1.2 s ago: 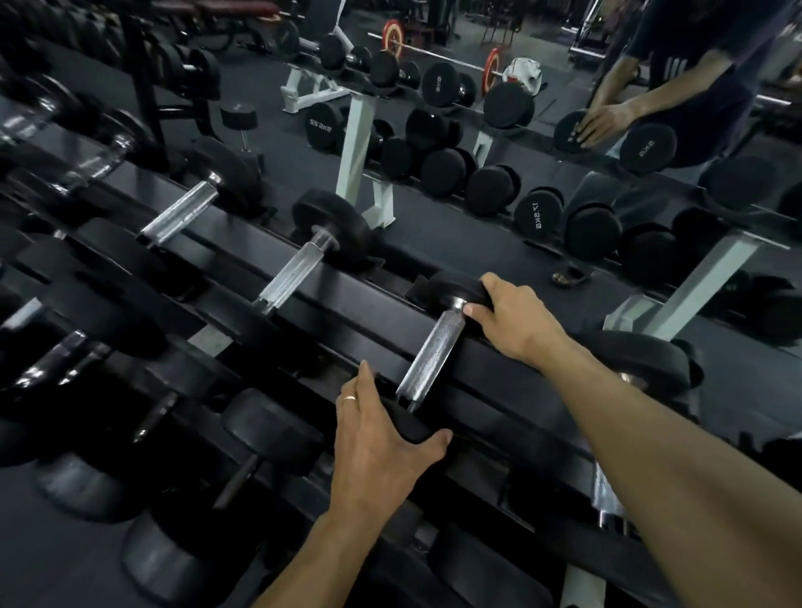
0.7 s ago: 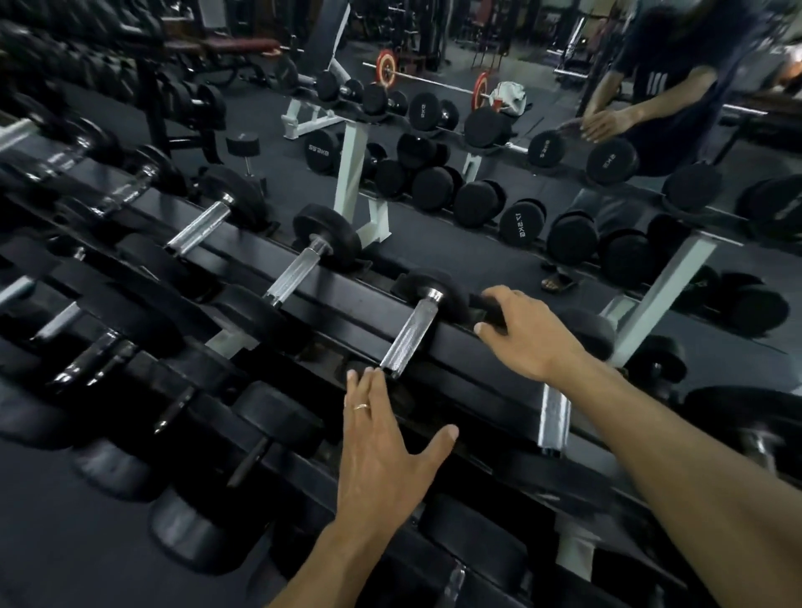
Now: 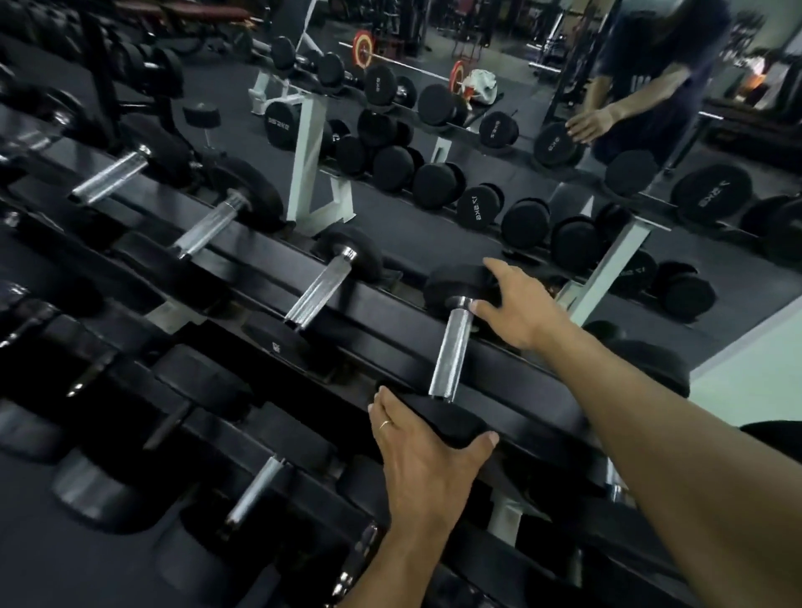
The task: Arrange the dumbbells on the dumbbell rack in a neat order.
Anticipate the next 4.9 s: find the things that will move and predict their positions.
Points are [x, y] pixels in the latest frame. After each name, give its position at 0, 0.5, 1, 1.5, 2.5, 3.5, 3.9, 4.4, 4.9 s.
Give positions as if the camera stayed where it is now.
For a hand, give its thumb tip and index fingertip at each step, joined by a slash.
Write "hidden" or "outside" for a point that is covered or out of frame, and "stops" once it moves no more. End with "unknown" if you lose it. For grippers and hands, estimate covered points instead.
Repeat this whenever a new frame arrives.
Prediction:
black dumbbell with chrome handle: [615, 469] [615, 469] [615, 469] [615, 469] [633, 442] stops
left hand: [500, 425]/[380, 378] [494, 434]/[400, 360] [487, 436]/[392, 361] [633, 494]/[521, 406] [707, 573]/[570, 469] outside outside outside outside
right hand: [471, 303]/[486, 259] [487, 302]/[497, 278] [487, 300]/[497, 279] [618, 336]/[628, 306] [660, 384]/[667, 347] outside outside outside outside

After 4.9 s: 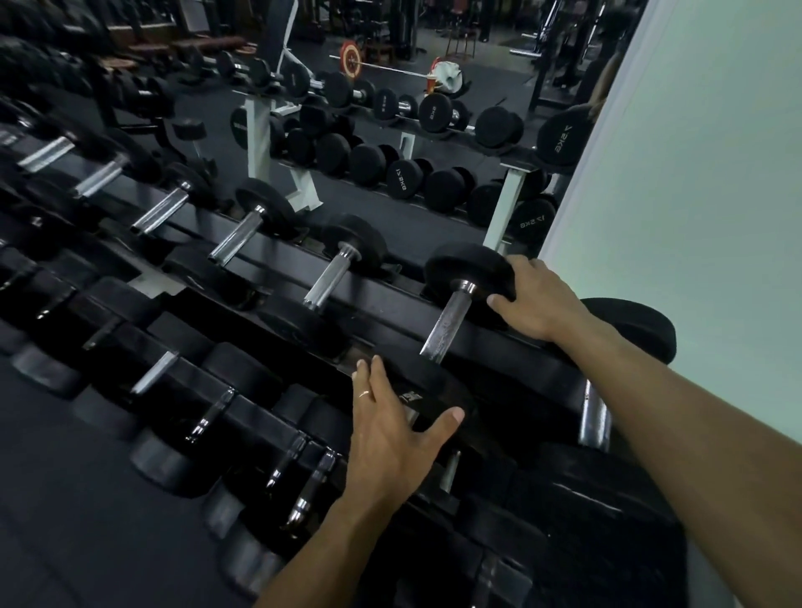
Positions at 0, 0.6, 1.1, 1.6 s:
large black dumbbell with chrome handle: [597, 407] [597, 392] [577, 394] [581, 393]
left hand: [461, 407]/[375, 347] [646, 543]/[512, 442] [703, 506]/[548, 435] [689, 506]/[542, 421]
right hand: [488, 297]/[506, 261] [647, 356]/[653, 323] [634, 347]/[639, 325] [645, 349]/[656, 330]

